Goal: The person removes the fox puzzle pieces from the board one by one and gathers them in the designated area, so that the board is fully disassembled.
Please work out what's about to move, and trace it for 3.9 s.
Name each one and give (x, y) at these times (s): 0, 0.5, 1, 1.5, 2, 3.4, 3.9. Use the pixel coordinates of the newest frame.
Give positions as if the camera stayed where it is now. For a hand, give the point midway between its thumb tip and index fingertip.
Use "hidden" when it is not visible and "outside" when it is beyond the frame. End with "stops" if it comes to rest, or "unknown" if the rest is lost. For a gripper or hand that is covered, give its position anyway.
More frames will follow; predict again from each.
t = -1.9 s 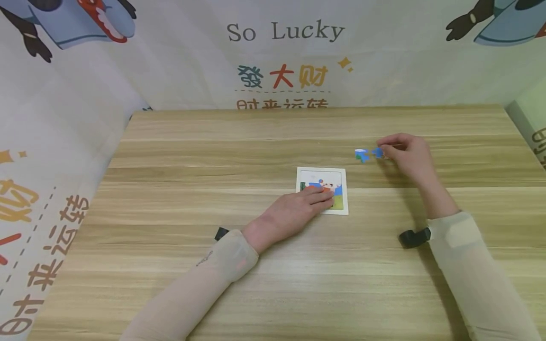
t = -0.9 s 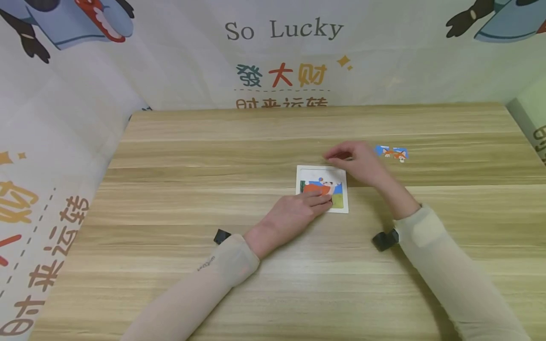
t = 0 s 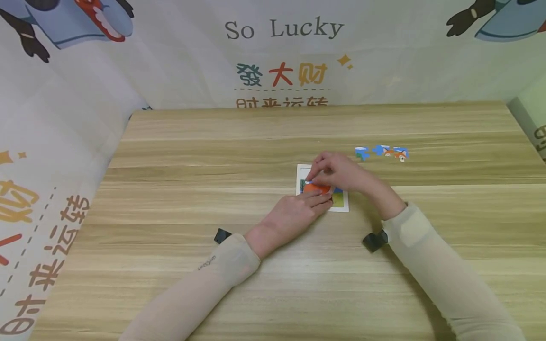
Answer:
puzzle piece with green tree and orange tail: (306, 186) (308, 184) (309, 181) (327, 174) (347, 169) (366, 172) (367, 171)
right hand: (302, 181) (303, 181) (304, 176) (320, 168) (339, 164) (356, 166) (358, 163)

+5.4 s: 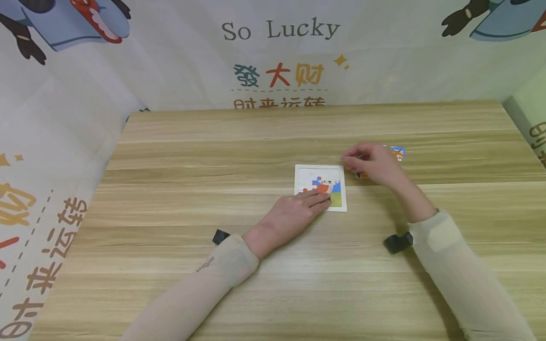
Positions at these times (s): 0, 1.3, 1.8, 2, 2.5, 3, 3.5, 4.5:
puzzle piece with orange fox body: (320, 186) (319, 188) (319, 186) (319, 186) (321, 181) (347, 173) (371, 172) (378, 175)
right hand: (332, 160) (310, 179) (310, 180) (310, 180) (313, 170) (337, 163) (358, 164) (367, 163)

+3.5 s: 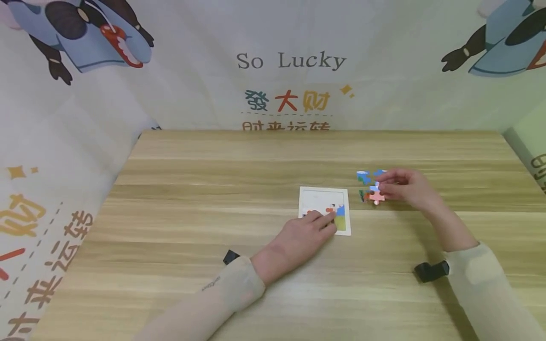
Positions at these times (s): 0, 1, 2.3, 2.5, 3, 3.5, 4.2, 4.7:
right hand: (363, 185) (372, 185) (343, 183) (339, 184) (330, 188) (326, 194) (324, 201) (323, 202)

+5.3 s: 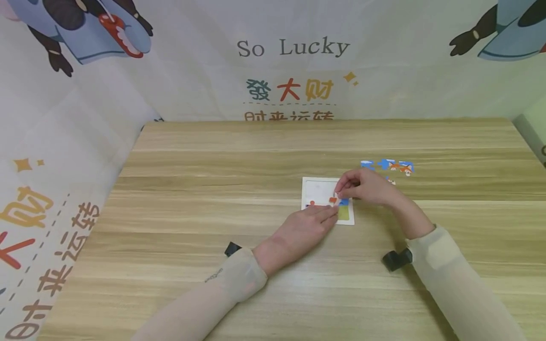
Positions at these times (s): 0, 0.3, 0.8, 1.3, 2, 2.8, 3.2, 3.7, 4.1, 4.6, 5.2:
puzzle piece with fox chest and blue sky: (340, 200) (341, 201) (347, 195) (375, 175) (411, 185) stops
left hand: (319, 215) (318, 215) (319, 215) (318, 215) (318, 215) (319, 216) (321, 217) (336, 227) (342, 231) stops
right hand: (327, 193) (327, 194) (334, 189) (359, 170) (389, 179) (390, 183) (390, 179) (375, 173) (350, 176) (314, 191) (307, 202)

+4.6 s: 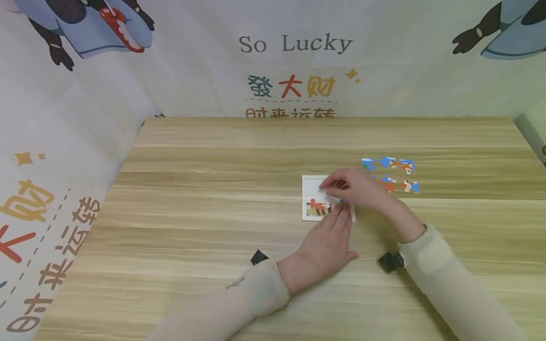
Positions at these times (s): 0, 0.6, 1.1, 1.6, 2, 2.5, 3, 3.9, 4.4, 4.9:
green corner puzzle piece with orange tab: (312, 208) (313, 209) (314, 207) (337, 192) (362, 192) (374, 199) (374, 203) stops
right hand: (315, 189) (307, 199) (307, 197) (327, 182) (349, 183) (361, 191) (361, 192) (334, 186) (314, 198) (312, 202)

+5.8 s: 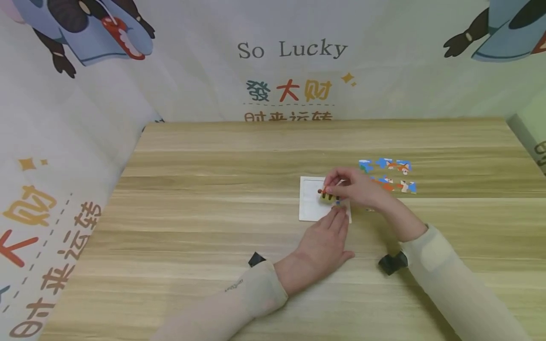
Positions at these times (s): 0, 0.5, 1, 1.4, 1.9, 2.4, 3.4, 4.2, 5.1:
puzzle piece with fox legs: (329, 195) (375, 194) (393, 202) stops
right hand: (316, 188) (359, 185) (374, 190) (376, 191) (381, 189) (363, 189) (325, 200) (336, 194) unknown

